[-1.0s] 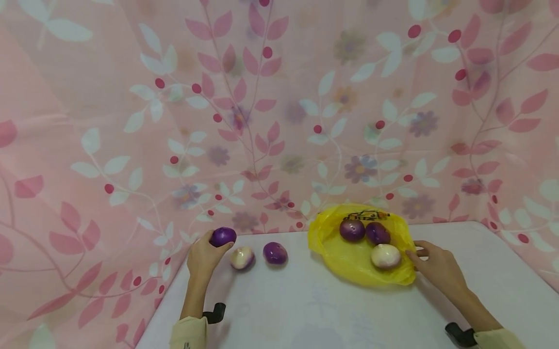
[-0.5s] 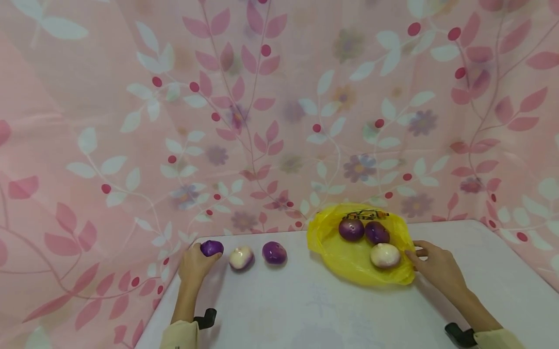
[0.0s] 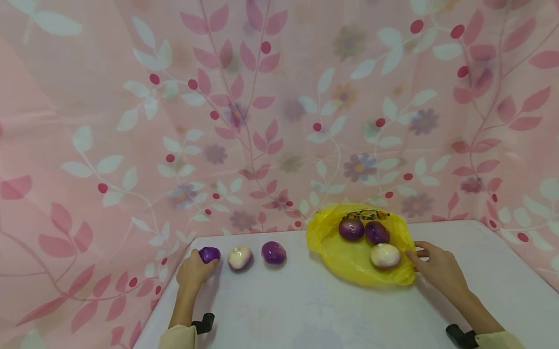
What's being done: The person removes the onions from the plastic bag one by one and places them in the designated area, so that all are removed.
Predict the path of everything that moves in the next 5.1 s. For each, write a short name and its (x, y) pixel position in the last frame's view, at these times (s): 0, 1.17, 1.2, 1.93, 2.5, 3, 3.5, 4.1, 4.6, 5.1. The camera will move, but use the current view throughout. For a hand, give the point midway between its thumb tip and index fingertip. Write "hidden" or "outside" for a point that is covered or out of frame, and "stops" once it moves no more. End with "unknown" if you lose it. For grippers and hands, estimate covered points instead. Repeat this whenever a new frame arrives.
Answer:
left hand: (204, 262) (205, 259) (205, 259) (243, 238) (282, 236) (310, 241) (337, 246) (362, 251) (372, 250) (380, 258)

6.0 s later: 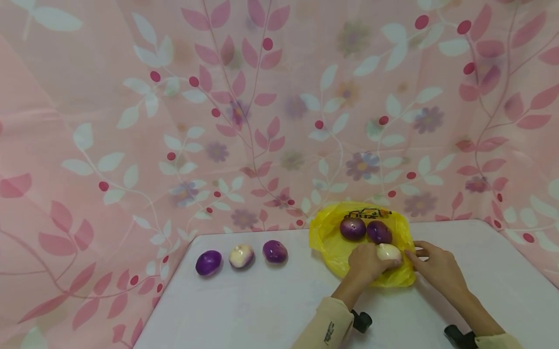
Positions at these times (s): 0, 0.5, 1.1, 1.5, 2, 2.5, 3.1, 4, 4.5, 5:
white peeled onion: (387, 255) (387, 255) (379, 256) (371, 254) (362, 250) (351, 252) (329, 257) (300, 269) (282, 274) (276, 278)
left hand: (389, 260) (390, 261) (381, 262) (372, 259) (363, 254) (352, 257) (329, 264) (298, 277) (280, 281) (273, 283)

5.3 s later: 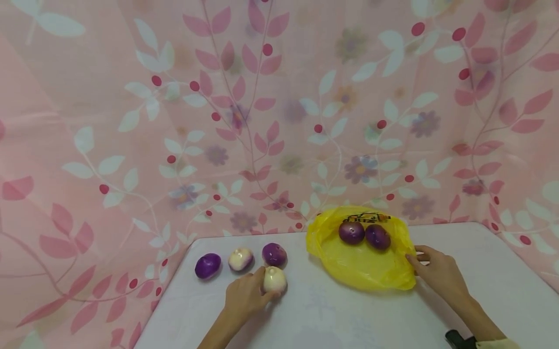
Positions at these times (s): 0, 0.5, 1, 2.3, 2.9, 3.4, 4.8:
left hand: (270, 286) (273, 279) (291, 273) (330, 242) (345, 237) (351, 240) (365, 242)

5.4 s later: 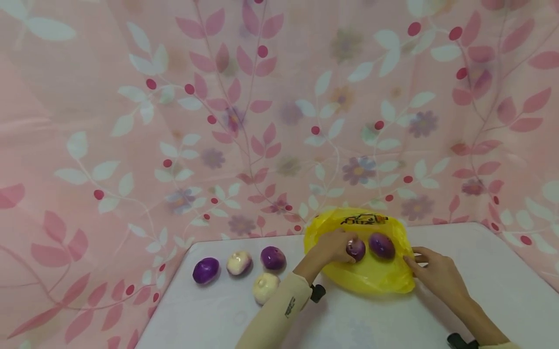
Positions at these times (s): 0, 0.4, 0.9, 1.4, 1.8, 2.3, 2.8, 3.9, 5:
purple onion: (354, 248) (351, 252) (348, 252) (348, 252) (347, 251) (337, 249) (324, 250) (287, 253) (244, 263)
left hand: (356, 254) (356, 255) (352, 251) (351, 254) (350, 252) (339, 250) (326, 249) (290, 252) (245, 263)

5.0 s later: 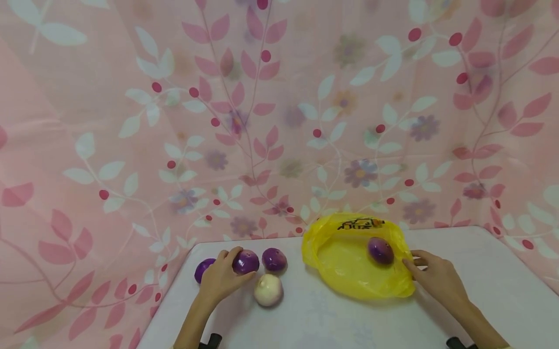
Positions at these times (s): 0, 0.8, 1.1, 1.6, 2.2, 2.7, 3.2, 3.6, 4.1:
purple onion: (245, 263) (234, 285) (235, 289) stops
left hand: (246, 263) (236, 286) (237, 290) (238, 291) (235, 284) (251, 273) (274, 259) (296, 254) (319, 249)

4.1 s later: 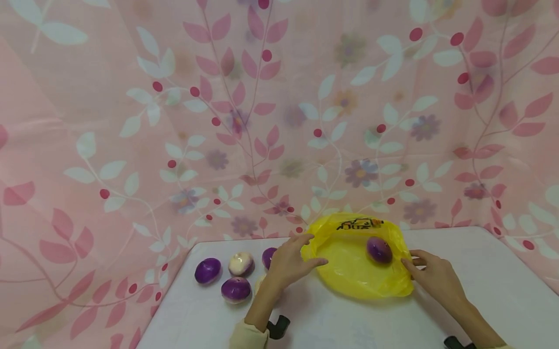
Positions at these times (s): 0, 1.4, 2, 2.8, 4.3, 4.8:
purple onion: (379, 250) (379, 250) (379, 250) (378, 249) (367, 248) (357, 243)
left hand: (319, 249) (359, 251) (374, 249) (378, 252) (369, 252) (359, 244)

